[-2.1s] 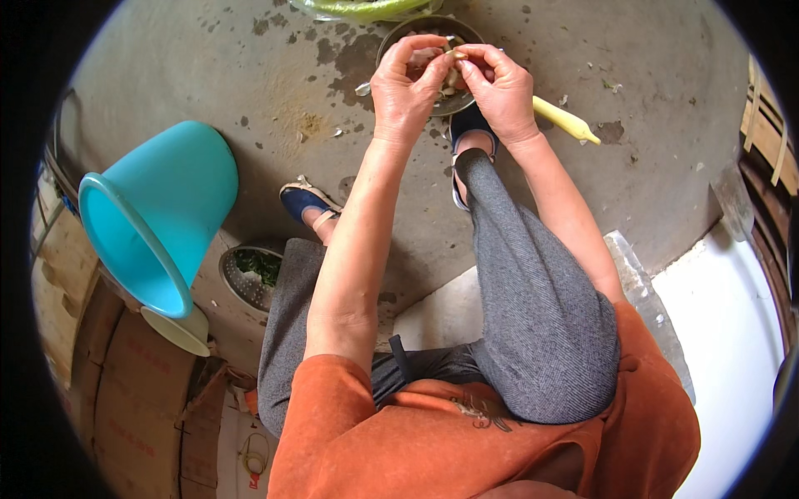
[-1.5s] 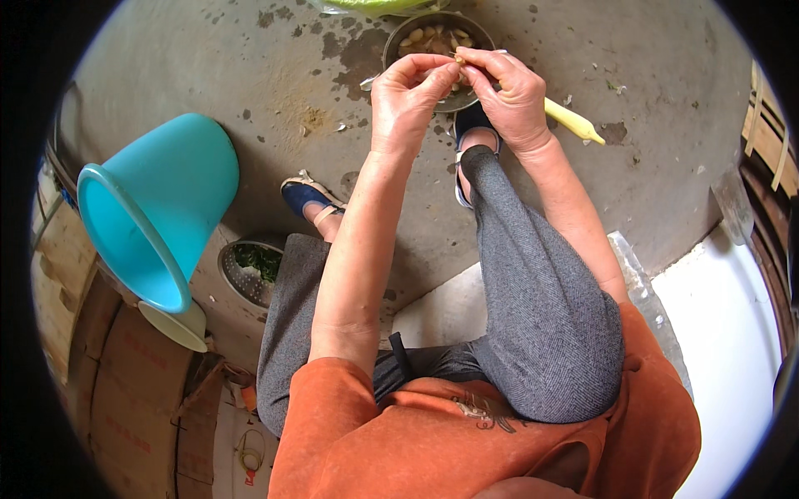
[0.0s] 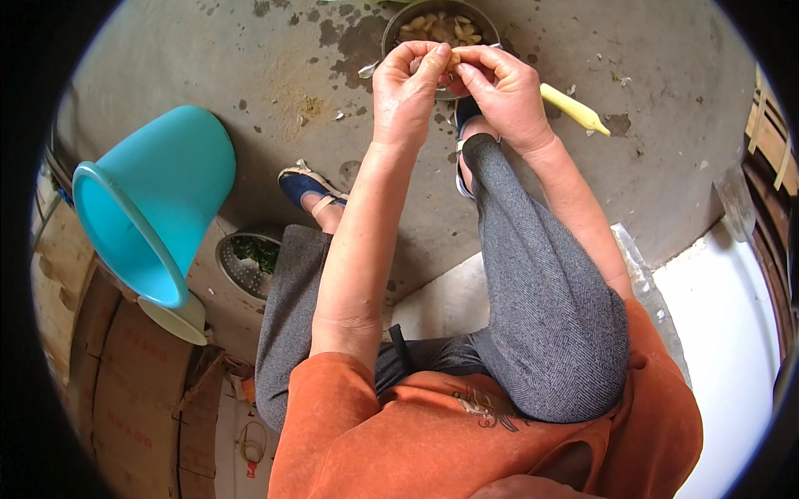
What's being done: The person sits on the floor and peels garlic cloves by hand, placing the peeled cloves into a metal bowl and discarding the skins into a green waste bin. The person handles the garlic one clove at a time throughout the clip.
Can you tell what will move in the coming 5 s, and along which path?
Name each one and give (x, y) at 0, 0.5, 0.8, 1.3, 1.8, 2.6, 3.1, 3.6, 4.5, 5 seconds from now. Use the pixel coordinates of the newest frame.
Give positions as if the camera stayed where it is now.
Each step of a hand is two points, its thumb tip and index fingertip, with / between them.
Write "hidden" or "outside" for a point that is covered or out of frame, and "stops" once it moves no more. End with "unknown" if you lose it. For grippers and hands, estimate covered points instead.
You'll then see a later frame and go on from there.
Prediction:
left hand: (444, 51)/(445, 51) (449, 63)/(444, 59) (445, 63)/(442, 61) (411, 55)/(414, 49) (446, 63)/(443, 58) (443, 62)/(439, 62) (446, 55)/(438, 48) (442, 58)/(443, 59) (418, 69)/(422, 54) (445, 71)/(441, 65)
right hand: (461, 66)/(452, 58) (463, 68)/(457, 52) (461, 69)/(456, 56) (471, 55)/(453, 46) (461, 63)/(450, 49) (457, 72)/(451, 56) (477, 56)/(459, 43) (476, 56)/(455, 51) (461, 72)/(453, 54) (457, 74)/(452, 68)

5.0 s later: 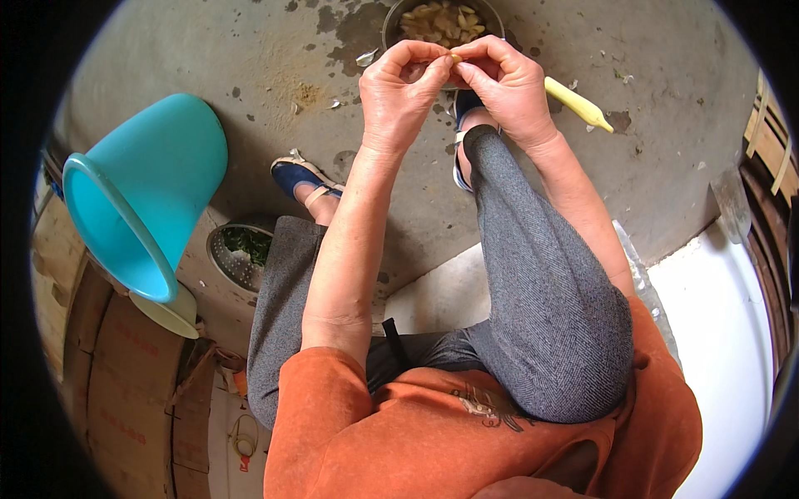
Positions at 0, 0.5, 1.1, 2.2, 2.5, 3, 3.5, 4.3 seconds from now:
small pale garlic clove: (454, 57) (464, 52) (454, 56) (475, 45) hidden hidden hidden hidden
plump garlic clove: hidden hidden hidden hidden hidden hidden (439, 32) (449, 52)
left hand: (448, 60)/(444, 54) (416, 48)/(415, 42) (431, 53)/(434, 50) (432, 42)/(428, 36) (434, 34)/(435, 46) (379, 45)/(375, 71) (396, 52)/(403, 59) (444, 56)/(439, 46)
right hand: (460, 63)/(455, 57) (477, 55)/(468, 43) (466, 58)/(454, 38) (475, 54)/(481, 40) (485, 46)/(473, 42) (432, 43)/(419, 25) (439, 41)/(437, 35) (458, 62)/(449, 48)

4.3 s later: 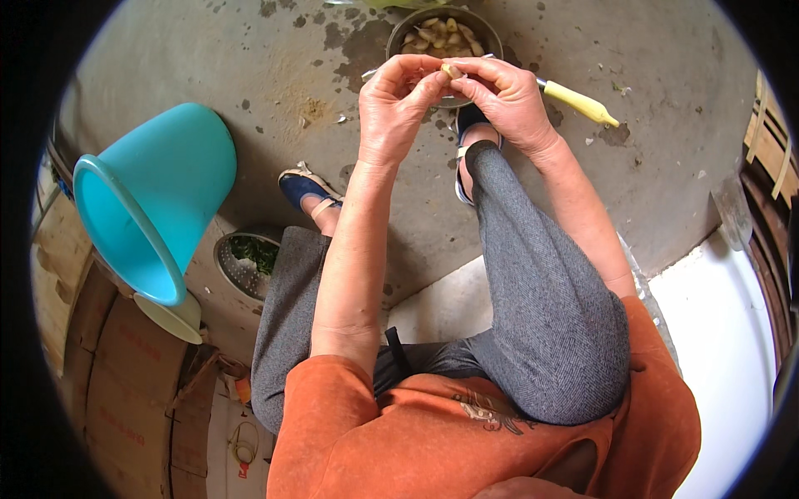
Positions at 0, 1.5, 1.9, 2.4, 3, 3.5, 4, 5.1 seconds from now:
plump garlic clove: (449, 71) (444, 75) (454, 70) (443, 90) (444, 72) (448, 72) (449, 71) (456, 64)
left hand: (444, 75)/(440, 65) (434, 76)/(432, 75) (395, 71)/(398, 66) (433, 88)/(432, 88) (433, 74)/(436, 76) (450, 76)/(442, 68) (429, 70)/(421, 57) (430, 69)/(431, 67)
right hand: (458, 81)/(449, 67) (453, 84)/(446, 69) (467, 72)/(445, 60) (455, 85)/(431, 77) (454, 75)/(438, 65) (456, 79)/(453, 65) (452, 80)/(450, 66) (476, 65)/(462, 59)

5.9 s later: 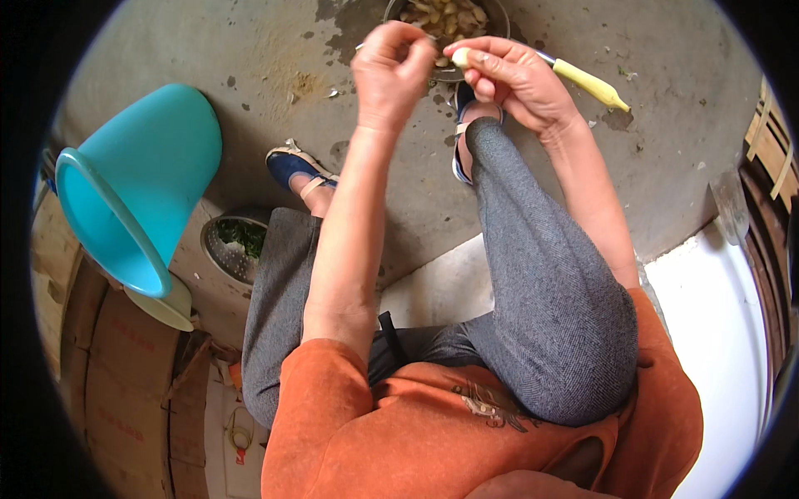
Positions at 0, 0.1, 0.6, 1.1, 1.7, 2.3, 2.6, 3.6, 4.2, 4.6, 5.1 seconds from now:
plump garlic clove: (462, 57) (464, 57) (458, 45) (458, 41) (462, 45) (460, 46) (463, 47) (464, 50) (459, 57) stops
left hand: (429, 43)/(425, 45) (412, 38)/(411, 43) (442, 49)/(445, 42) (449, 45)/(446, 41) (457, 44)/(449, 45) (450, 46)/(452, 37) (463, 53)/(458, 42) (453, 57)/(449, 46) (451, 52)/(450, 50) (451, 57)/(451, 55) (456, 60)/(452, 58)
right hand: (474, 51)/(455, 47) (479, 53)/(453, 55) (474, 45)/(450, 43) (469, 53)/(459, 43) (475, 48)/(459, 52) (480, 45)/(466, 45) (484, 45)/(468, 53) (480, 48)/(468, 53) (474, 56)/(463, 56) (474, 60)/(461, 60) (473, 61)/(464, 63)

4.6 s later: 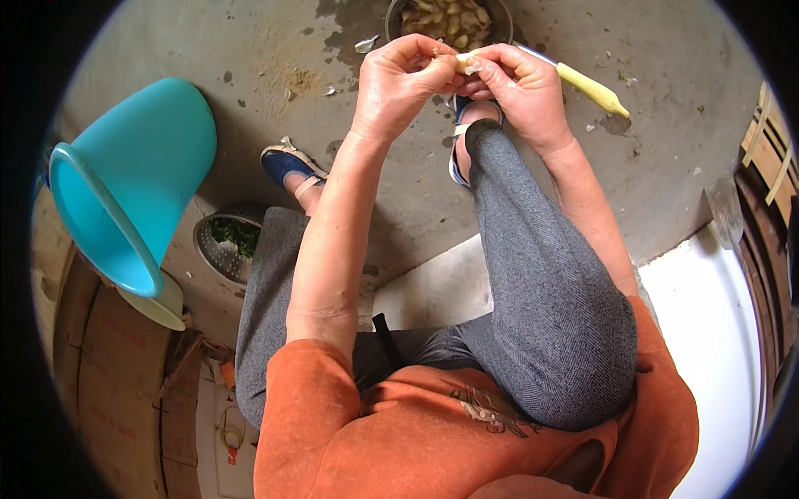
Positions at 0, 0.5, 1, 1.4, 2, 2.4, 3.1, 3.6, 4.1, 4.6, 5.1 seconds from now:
left hand: (454, 57)/(454, 55) (459, 61)/(454, 58) (458, 63)/(451, 60) (455, 69)/(451, 68) (445, 58)/(445, 52) (446, 62)/(444, 53) (455, 66)/(454, 56) (461, 69)/(453, 64) (443, 55)/(438, 54) (441, 57)/(441, 55) (453, 74)/(453, 59)
right hand: (477, 61)/(464, 60) (477, 62)/(466, 64) (478, 62)/(465, 66) (475, 70)/(466, 73) (484, 68)/(467, 52) (489, 56)/(469, 45) (492, 57)/(472, 52) (488, 62)/(472, 56) (478, 70)/(459, 51) (477, 71)/(469, 52) (465, 73)/(462, 34)

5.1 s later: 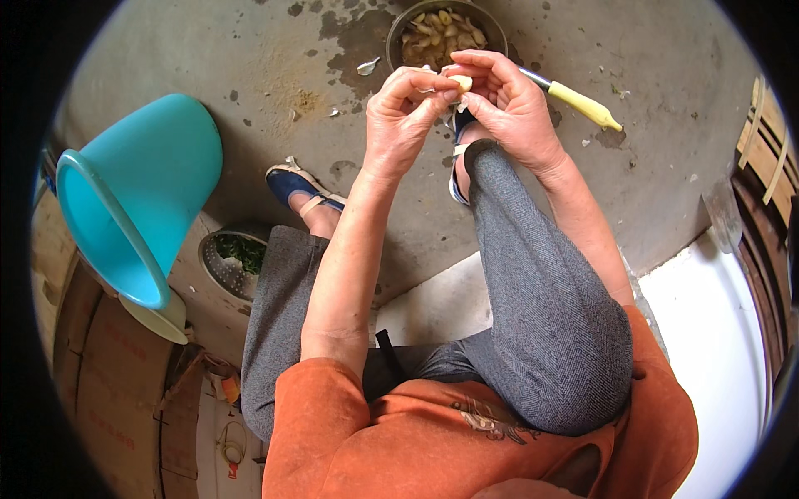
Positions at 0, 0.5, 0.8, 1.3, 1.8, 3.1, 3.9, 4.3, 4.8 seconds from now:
garlic clove with brownish skin: hidden hidden hidden hidden hidden (427, 37) (446, 73) (441, 67) (452, 70)
left hand: (451, 97)/(450, 82) (432, 76)/(437, 84) (456, 85)/(449, 80) (452, 74)/(448, 76) (454, 72)/(451, 72) (399, 75)/(400, 68) (438, 79)/(436, 80) (439, 71)/(440, 75) (424, 77)/(434, 63)
right hand: (462, 96)/(458, 59) (466, 88)/(466, 55) (469, 92)/(460, 71) (466, 85)/(462, 71) (475, 79)/(469, 65) (428, 41)/(427, 34) (458, 68)/(443, 68) (455, 69)/(442, 65) (455, 74)/(442, 74)

